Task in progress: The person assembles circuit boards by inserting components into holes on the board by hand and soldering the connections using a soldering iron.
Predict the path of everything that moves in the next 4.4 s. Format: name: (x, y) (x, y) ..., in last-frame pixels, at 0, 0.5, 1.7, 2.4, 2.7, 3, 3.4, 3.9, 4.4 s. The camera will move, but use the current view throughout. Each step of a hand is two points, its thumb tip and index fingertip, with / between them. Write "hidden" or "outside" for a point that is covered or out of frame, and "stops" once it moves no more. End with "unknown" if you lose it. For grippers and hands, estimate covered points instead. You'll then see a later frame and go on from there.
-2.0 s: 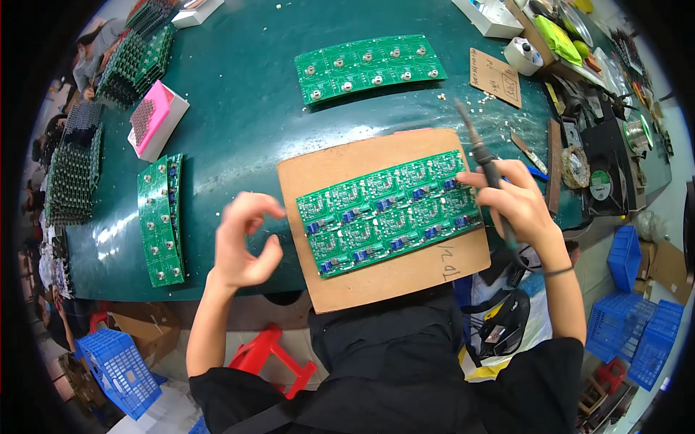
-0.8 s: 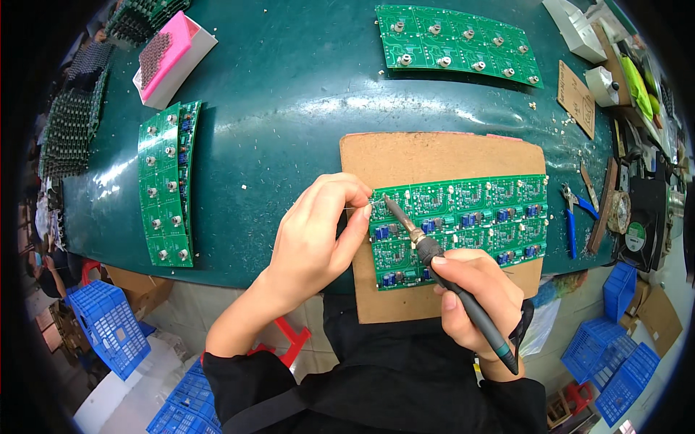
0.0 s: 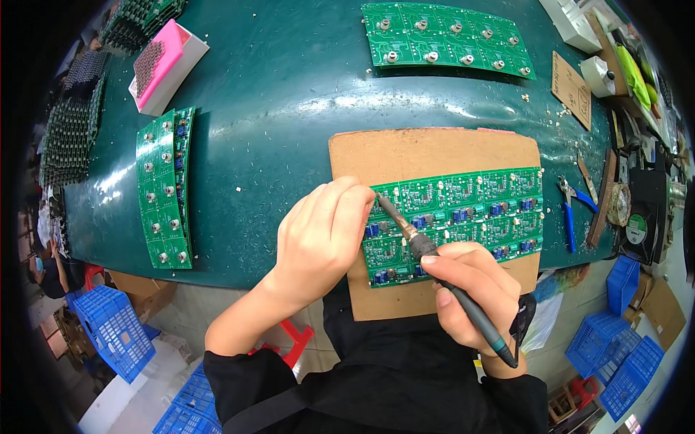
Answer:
soldering iron: (439, 266) (477, 264) (501, 253) (508, 250) (510, 250) (514, 247) (546, 250) (539, 244) (543, 241)
thin solder wire: (367, 200) (368, 201) hidden (446, 187) (450, 185) hidden hidden hidden (476, 180)
left hand: (357, 202)/(360, 197) (345, 205)/(349, 196) (397, 195)/(406, 189) (426, 195)/(431, 187) (431, 188)/(440, 179) (434, 188)/(445, 182) (425, 196)/(443, 187) (449, 195)/(459, 185) (461, 183)/(466, 171)
right hand: (441, 288)/(431, 258) (478, 284)/(476, 253) (502, 280)/(500, 249) (506, 278)/(506, 242) (507, 276)/(508, 242) (511, 274)/(512, 242) (545, 270)/(547, 240) (535, 268)/(538, 236) (543, 262)/(538, 232)

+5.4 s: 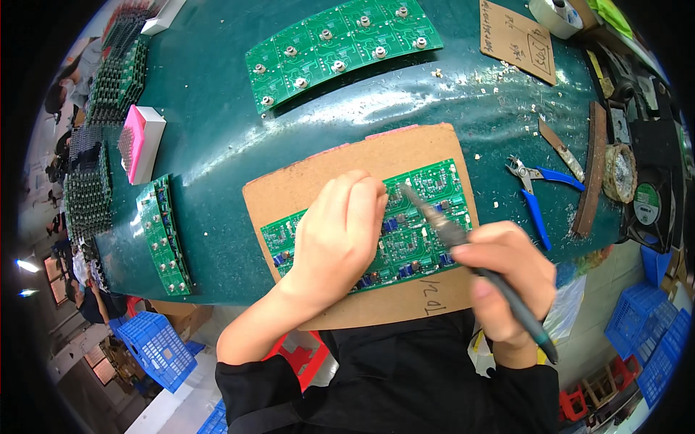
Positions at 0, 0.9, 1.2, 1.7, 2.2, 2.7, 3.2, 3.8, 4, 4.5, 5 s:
soldering iron: (472, 257) (604, 222) (516, 265) (498, 247) (506, 245) (613, 248) (386, 338) (336, 330) (339, 333) (364, 333) (373, 326)
thin solder wire: hidden hidden hidden (422, 180) hidden hidden hidden hidden hidden hidden (323, 257)
right hand: (482, 283)/(476, 245) (590, 248)/(602, 220) (515, 279)/(522, 255) (495, 265)/(498, 237) (503, 266)/(504, 239) (610, 228)/(619, 212) (395, 359)/(393, 342) (344, 339)/(327, 328) (345, 343)/(329, 330) (369, 346)/(360, 333) (378, 338)/(368, 323)

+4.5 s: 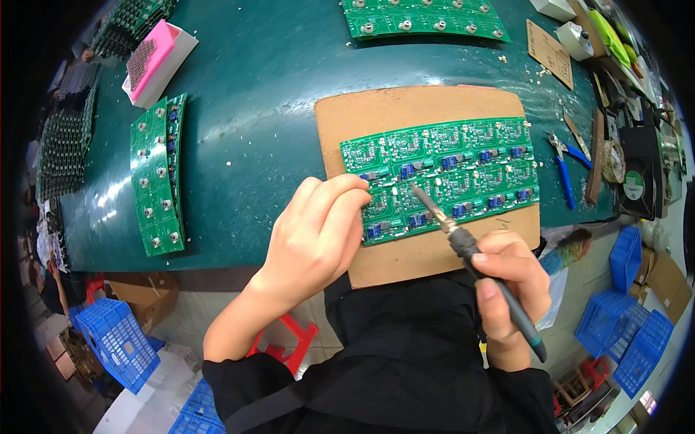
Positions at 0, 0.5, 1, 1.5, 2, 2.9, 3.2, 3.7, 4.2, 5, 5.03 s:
soldering iron: (476, 258) (475, 255) (479, 256) (517, 251) (513, 244) (548, 242) (541, 237) (546, 231) (571, 231) (562, 224) (563, 224)
thin solder wire: hidden (408, 187) (421, 186) (434, 186) (446, 185) hidden hidden hidden hidden hidden hidden
left hand: (353, 210)/(361, 195) (391, 194)/(400, 186) (395, 191)/(405, 187) (412, 195)/(426, 179) (427, 188)/(437, 180) (433, 187)/(448, 176) (468, 177)/(479, 169) (467, 176)/(482, 171) (480, 182)/(497, 171) (496, 168)/(509, 164) (495, 169)/(509, 164)
right hand: (475, 278)/(476, 256) (475, 273)/(476, 249) (477, 273)/(478, 250) (519, 270)/(523, 247) (512, 264)/(517, 242) (549, 260)/(551, 241) (541, 253)/(543, 234) (546, 250)/(548, 230) (572, 246)/(573, 228) (561, 242)/(564, 223) (562, 242)/(565, 223)

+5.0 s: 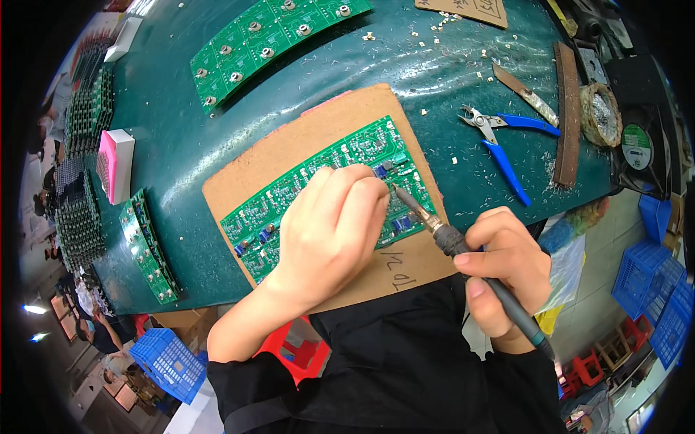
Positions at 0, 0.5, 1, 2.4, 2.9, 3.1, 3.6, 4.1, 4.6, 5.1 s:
soldering iron: (467, 258) (573, 201) (501, 188) (456, 398) (531, 367) (558, 329) (583, 282) (593, 280) (573, 239) (531, 186)
green circuit board panel: (331, 202) (331, 202) (331, 202) (302, 263) (320, 250) (329, 243) (349, 225) (352, 231) (238, 170) (157, 240)
left hand: (372, 195)/(376, 191) (369, 200)/(379, 193) (298, 219)/(293, 203) (234, 244)/(223, 250) (234, 241)/(220, 248) (234, 243)/(219, 251) (190, 270)/(185, 251) (212, 257)/(200, 238) (178, 274)/(165, 283) (141, 266)/(145, 261)
right hand: (468, 281)/(463, 260) (573, 212)/(576, 190) (453, 212)/(468, 203) (341, 367)/(367, 412) (392, 347)/(444, 377) (423, 332)/(485, 350) (474, 307)/(522, 306) (484, 301)/(537, 299) (522, 219)/(542, 210) (493, 206)/(499, 202)

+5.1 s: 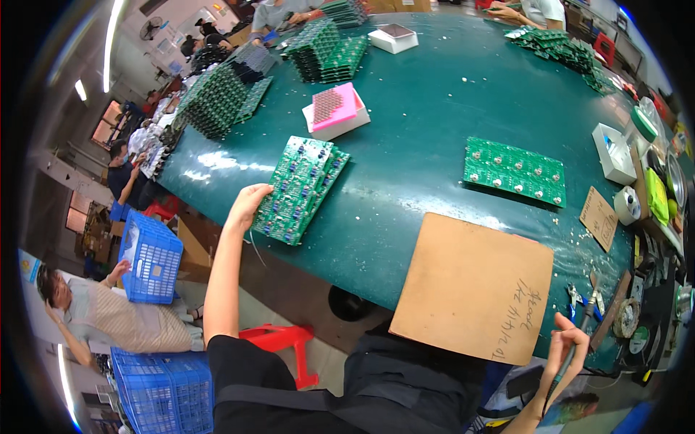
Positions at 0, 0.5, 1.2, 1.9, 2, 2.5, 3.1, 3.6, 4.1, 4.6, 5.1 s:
soldering iron: (581, 331) (559, 338) (593, 183) (580, 183) (582, 183) (590, 230) (546, 292) (470, 317) (454, 303) (457, 299) (489, 310)
green circuit board panel: (515, 170) (515, 170) hidden hidden hidden (499, 248) (476, 292) (479, 297) stops
cardboard pad with pink foam backing: (476, 286) (474, 292) (515, 175) (512, 172) (513, 169) (482, 299) (469, 299) stops
thin solder wire: (256, 250) (308, 241) (408, 225) (407, 223) (409, 221) hidden hidden (414, 240) (431, 255) hidden hidden
left hand: (272, 187)/(275, 190) (434, 167)/(432, 168) (453, 155)/(455, 153) (462, 155)/(461, 158) (459, 156)/(459, 160) (411, 237)/(426, 221) (394, 270)/(419, 272) (403, 242)/(408, 234) (422, 254)/(423, 249) stops
right hand: (558, 336)/(563, 334) (520, 368)/(539, 362) (568, 179)/(589, 170) (559, 175)/(575, 171) (561, 174)/(577, 170) (569, 275)/(571, 252) (542, 322)/(540, 312) (465, 332)/(473, 310) (452, 314)/(457, 293) (455, 313)/(459, 289) (484, 321)/(489, 302)

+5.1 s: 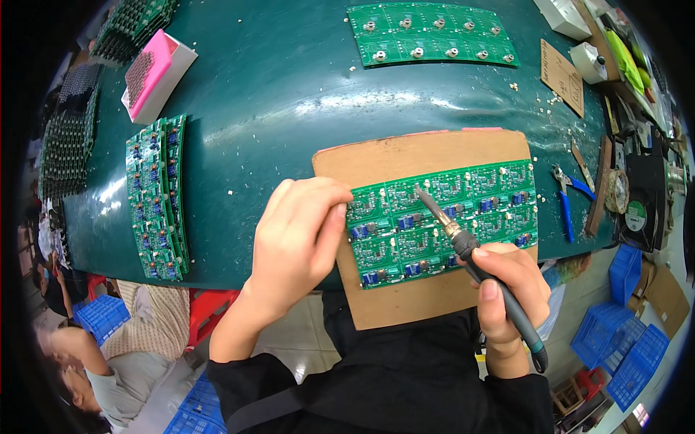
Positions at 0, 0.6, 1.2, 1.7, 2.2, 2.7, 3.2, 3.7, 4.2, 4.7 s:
soldering iron: (478, 263) (462, 257) (507, 253) (500, 248) (504, 247) (540, 245) (533, 238) (536, 234) (565, 238) (558, 227)
thin solder wire: hidden hidden hidden (439, 182) (451, 179) (464, 176) (474, 173) (486, 171) (499, 170) (503, 170)
left hand: (341, 207)/(341, 198) (381, 199)/(386, 192) (379, 198)/(391, 190) (421, 190)/(428, 180) (425, 187)/(435, 181) (444, 185)/(446, 175) (459, 177)/(466, 173) (456, 179)/(470, 173) (482, 180)/(495, 168) (486, 174)/(500, 167)
right hand: (475, 280)/(475, 252) (461, 272)/(459, 244) (504, 270)/(505, 242) (499, 262)/(499, 236) (504, 262)/(502, 234) (542, 257)/(540, 234) (531, 254)/(527, 226) (537, 251)/(537, 224) (565, 249)/(563, 228) (556, 244)/(557, 219)

